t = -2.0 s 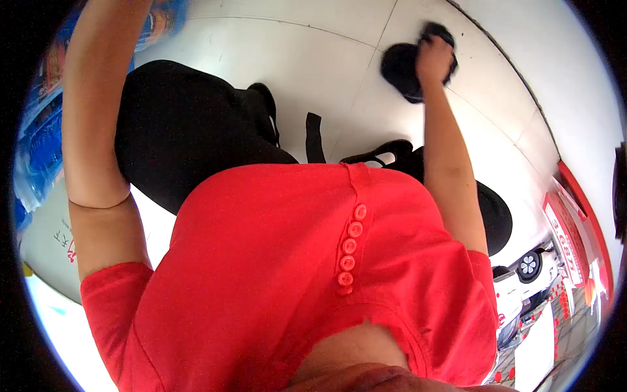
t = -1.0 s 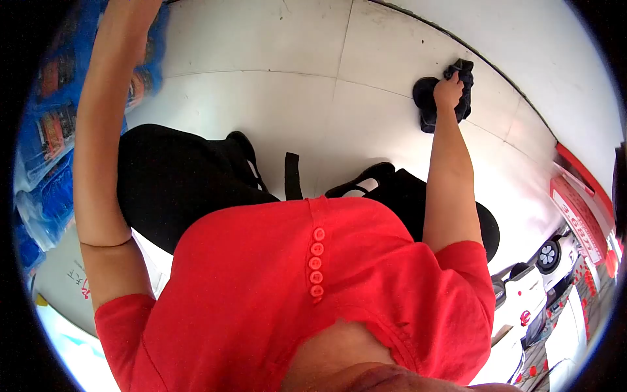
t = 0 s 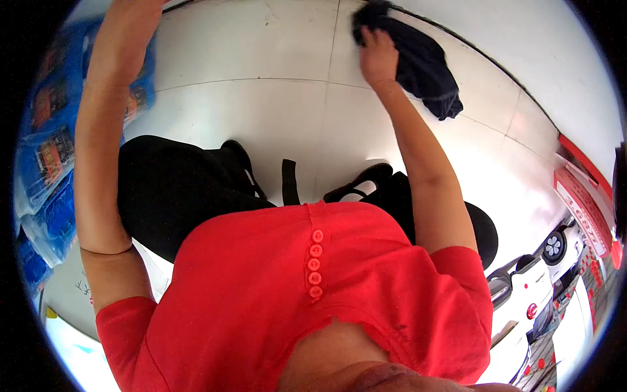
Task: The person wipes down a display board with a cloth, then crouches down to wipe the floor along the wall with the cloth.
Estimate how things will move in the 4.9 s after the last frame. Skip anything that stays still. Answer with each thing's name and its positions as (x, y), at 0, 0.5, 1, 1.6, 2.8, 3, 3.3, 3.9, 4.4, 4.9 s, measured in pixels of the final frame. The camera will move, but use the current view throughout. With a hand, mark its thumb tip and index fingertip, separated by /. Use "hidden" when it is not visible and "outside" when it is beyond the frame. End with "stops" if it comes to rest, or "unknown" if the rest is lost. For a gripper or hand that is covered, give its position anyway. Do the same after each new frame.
dark navy cloth: (416, 63) (448, 82) (424, 59) (461, 87) (457, 90) (449, 64) (449, 76) (455, 103) (434, 73) (393, 63)
right hand: (365, 46)/(366, 28) (450, 54)/(462, 50) (424, 42)/(421, 26) (468, 70)/(472, 65) (468, 62)/(472, 58) (424, 47)/(427, 34) (431, 70)/(431, 51) (436, 86)/(442, 78) (436, 45)/(444, 33) (341, 43)/(349, 36)

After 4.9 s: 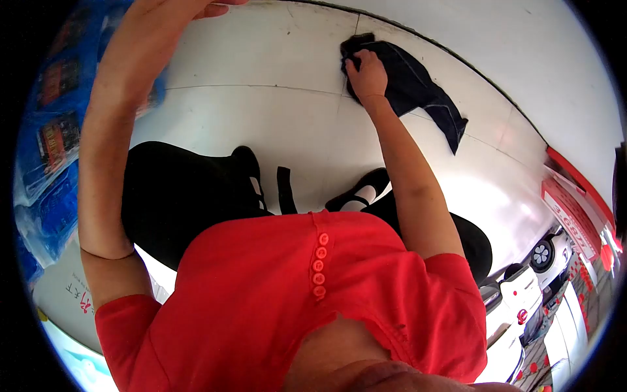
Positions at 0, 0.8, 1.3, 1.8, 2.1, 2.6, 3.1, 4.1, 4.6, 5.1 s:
dark navy cloth: (404, 82) (445, 102) (435, 99) (434, 97) (432, 95) (433, 95) (434, 95) (433, 111) (419, 87) (416, 83)
right hand: (357, 59)/(364, 54) (432, 65)/(438, 70) (429, 57)/(428, 58) (430, 59)/(434, 59) (428, 55)/(432, 54) (427, 56)/(430, 57) (431, 51)/(435, 52) (438, 77)/(441, 78) (425, 45)/(426, 45) (426, 42)/(427, 45)

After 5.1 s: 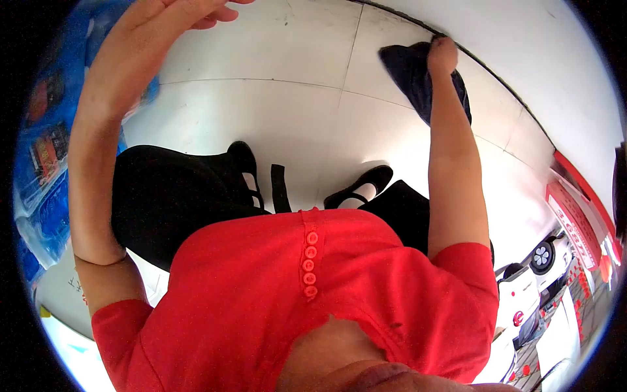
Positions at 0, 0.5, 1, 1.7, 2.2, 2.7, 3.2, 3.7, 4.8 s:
dark navy cloth: (423, 78) (425, 76) (420, 75) (432, 76) (418, 80) (412, 79) (413, 76) (412, 78) (404, 68)
right hand: (435, 36)/(436, 39) (418, 25)/(420, 31) (434, 45)/(434, 37) (387, 31)/(393, 20) (348, 43)/(360, 26) (347, 43)/(364, 25) (356, 43)/(370, 27) (351, 56)/(370, 39) (375, 24)/(393, 15)

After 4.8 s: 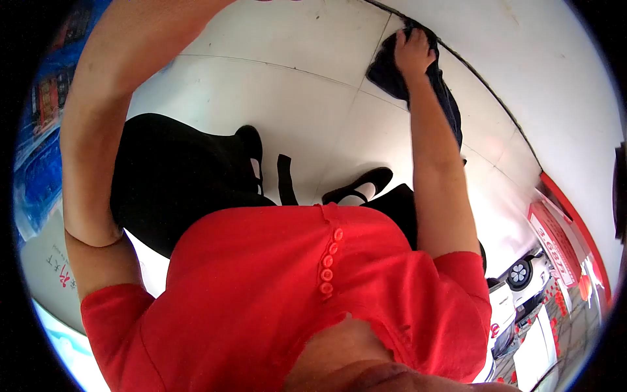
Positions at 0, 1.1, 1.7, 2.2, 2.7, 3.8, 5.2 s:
dark navy cloth: (417, 78) (425, 91) (401, 98) (396, 86) (399, 85) hidden (380, 71)
right hand: (398, 34)/(415, 29) (389, 53)/(408, 42) (340, 84)/(360, 67) (333, 66)/(351, 46) (338, 63)/(360, 47) unknown

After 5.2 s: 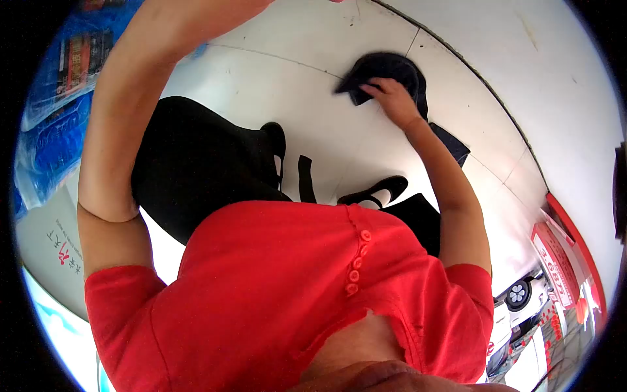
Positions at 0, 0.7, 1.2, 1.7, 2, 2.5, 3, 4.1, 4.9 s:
dark navy cloth: (406, 82) (434, 108) (405, 91) (365, 71) (323, 72) (202, 107) (199, 108) (194, 96) (289, 98)
right hand: (382, 86)/(373, 79) (432, 43)/(436, 31) unknown

